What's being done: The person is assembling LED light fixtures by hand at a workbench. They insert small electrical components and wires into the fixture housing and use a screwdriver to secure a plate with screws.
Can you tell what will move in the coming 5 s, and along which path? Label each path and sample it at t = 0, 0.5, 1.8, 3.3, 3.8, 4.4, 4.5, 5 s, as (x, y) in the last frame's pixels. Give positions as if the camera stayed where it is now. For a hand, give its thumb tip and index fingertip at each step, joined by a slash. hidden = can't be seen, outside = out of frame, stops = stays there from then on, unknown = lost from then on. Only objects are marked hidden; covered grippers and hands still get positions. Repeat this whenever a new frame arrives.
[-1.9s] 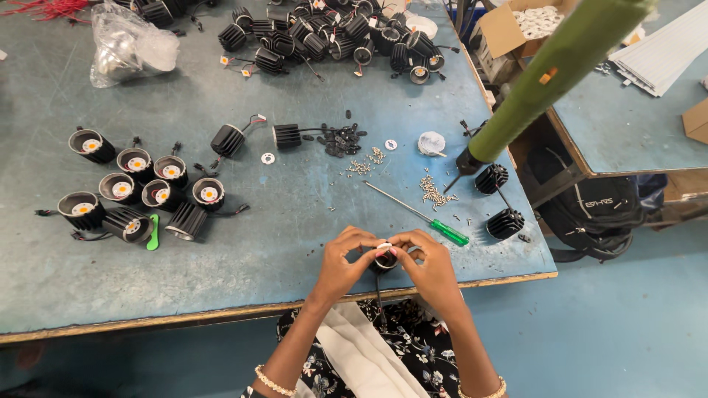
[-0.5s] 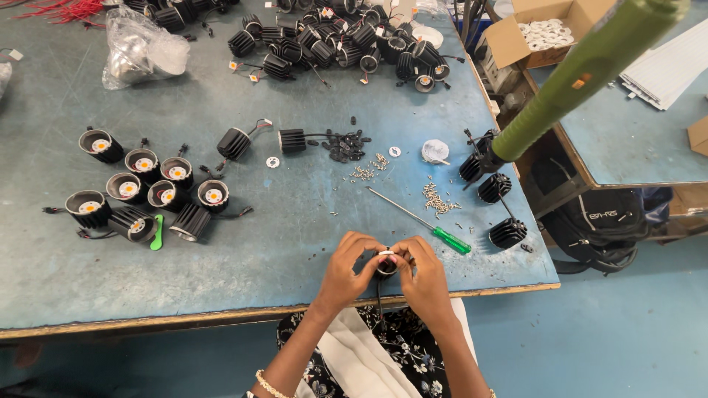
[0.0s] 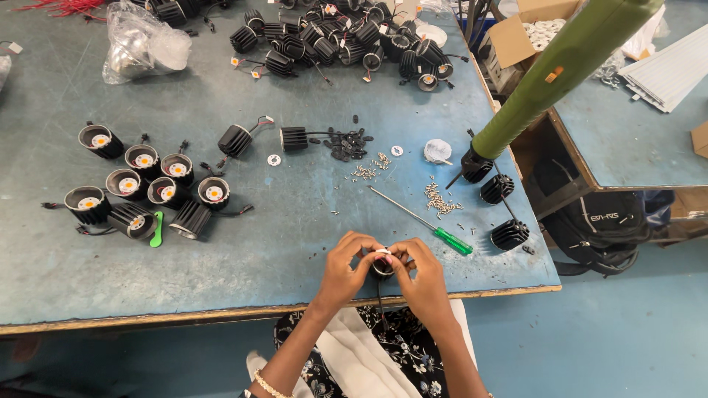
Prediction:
small paste applicator stick: (444, 161) (444, 161) (444, 161) (444, 161) (444, 154) (448, 148) (449, 147) (452, 143)
left hand: (380, 254)/(379, 248) (383, 257)/(373, 226) (379, 258)/(374, 243) (379, 253)/(381, 250) stops
right hand: (388, 257)/(391, 252) (394, 254)/(397, 251) (397, 259)/(396, 255) (452, 189)/(455, 176) (449, 156)/(449, 154) (453, 152)/(450, 150) (453, 151)/(451, 149) (459, 141)/(458, 142)

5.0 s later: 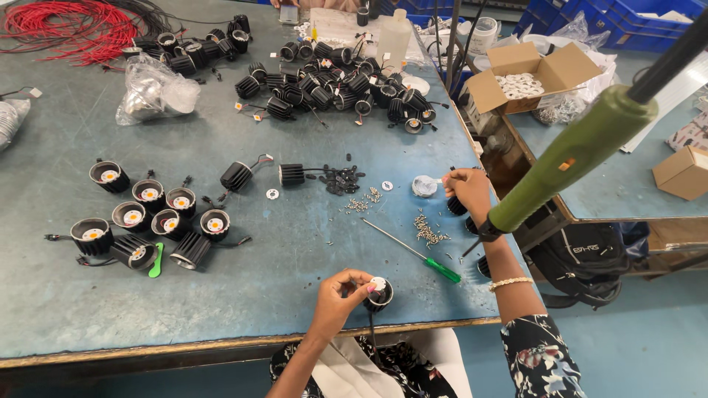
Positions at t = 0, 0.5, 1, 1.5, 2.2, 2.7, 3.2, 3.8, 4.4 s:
small paste applicator stick: (438, 181) (434, 185) (436, 183) (438, 182) (433, 186) (434, 184) (434, 193) (433, 233) (415, 284)
right hand: (445, 179)/(444, 180) (443, 183)/(441, 182) (441, 191)/(435, 187) (447, 180)/(445, 182) (436, 185)/(436, 185) (441, 183)/(439, 184) (443, 192)/(441, 193) (449, 237)/(446, 236) (436, 291)/(429, 284)

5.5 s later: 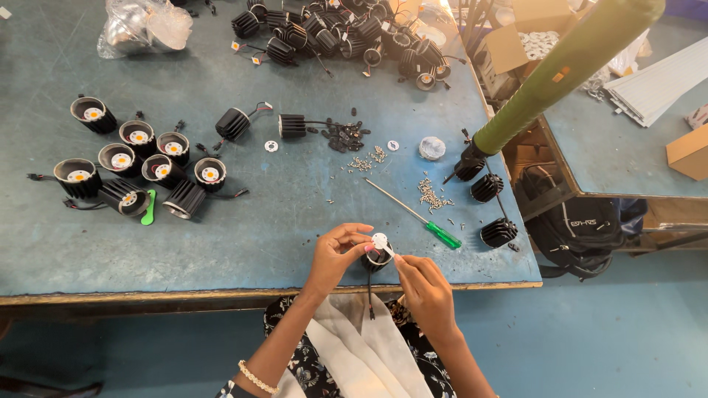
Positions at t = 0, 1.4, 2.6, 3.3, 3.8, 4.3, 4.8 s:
right hand: (400, 270)/(399, 255) (410, 285)/(398, 255) (408, 265)/(408, 254) (408, 286)/(400, 258) (407, 280)/(405, 262) (404, 269)/(403, 254) (412, 260)/(411, 251)

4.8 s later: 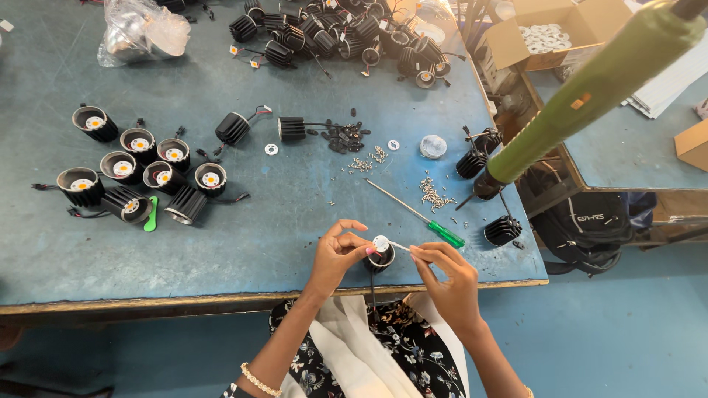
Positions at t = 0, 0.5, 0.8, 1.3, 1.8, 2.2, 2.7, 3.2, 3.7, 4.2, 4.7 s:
small paste applicator stick: (399, 247) (394, 255) (389, 255) (392, 254) (394, 248) (398, 242) (399, 246) (400, 250) (431, 211) (437, 157) (442, 158)
left hand: (371, 247)/(364, 229) (371, 245)/(363, 229) (370, 245)/(363, 229) (370, 244)/(363, 230) (371, 245)/(363, 229) (371, 247)/(363, 230) (371, 246)/(364, 230) (371, 245)/(364, 230) (370, 244)/(364, 230) (369, 244)/(363, 233) (371, 249)/(368, 243)
right hand: (414, 258)/(413, 249) (407, 276)/(405, 262) (402, 272)/(403, 260) (404, 273)/(405, 262) (406, 264)/(404, 253) (409, 254)/(408, 244) (408, 258)/(405, 248) (412, 262)/(409, 252) (442, 223)/(439, 220) (441, 160)/(441, 157) (431, 259)/(426, 249)

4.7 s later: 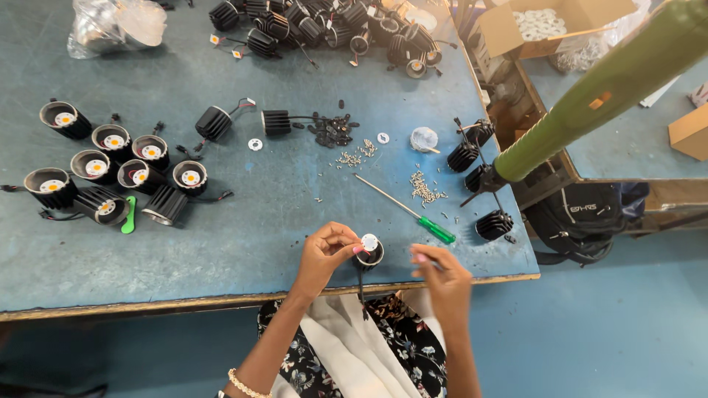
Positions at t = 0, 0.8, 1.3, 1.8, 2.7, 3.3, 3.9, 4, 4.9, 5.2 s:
right hand: (420, 255)/(414, 245) (384, 251)/(382, 245) (384, 250)/(384, 246) (381, 254)/(381, 246) (379, 243)/(381, 245) (380, 243)/(380, 243) (380, 242)/(379, 243) (379, 242)/(378, 242) stops

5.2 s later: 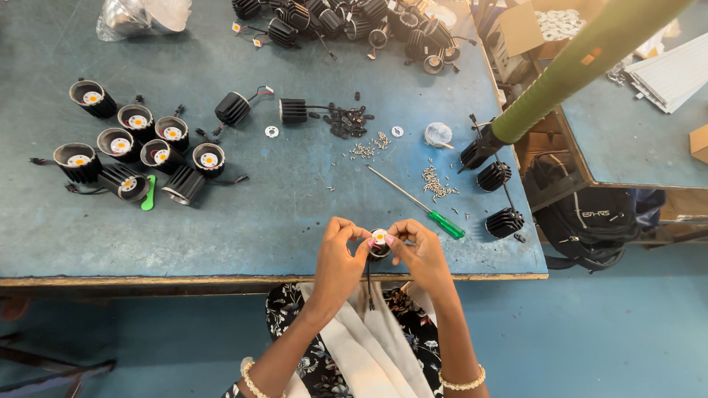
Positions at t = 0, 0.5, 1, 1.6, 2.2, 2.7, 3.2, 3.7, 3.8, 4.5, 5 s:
black finned light housing: (378, 248) (378, 248) (378, 248) (378, 248) (381, 251) (383, 250) (390, 282) (397, 289) (391, 270) (372, 253) (372, 256)
white round LED holder plate: (379, 237) (380, 237) (380, 238) (379, 245) (380, 249) (379, 249) (391, 279) (394, 285) (386, 268) (369, 256) (370, 259)
left hand: (372, 241)/(369, 239) (373, 241)/(371, 239) (374, 242)/(370, 238) (372, 270)/(382, 243) (375, 270)/(382, 250) (385, 272)/(380, 250) (400, 316)/(382, 287) (398, 317)/(384, 288) (389, 298)/(379, 272) (372, 277)/(366, 251) (371, 280)/(368, 260)
right hand: (386, 238)/(388, 236) (386, 239)/(386, 238) (386, 239)/(386, 239) (387, 240)/(391, 246) (391, 245)/(396, 250) (386, 290)/(396, 302) (393, 301)/(389, 299) (392, 300)/(385, 281) (400, 273)/(396, 250) (375, 274)/(372, 240) (378, 278)/(374, 244)

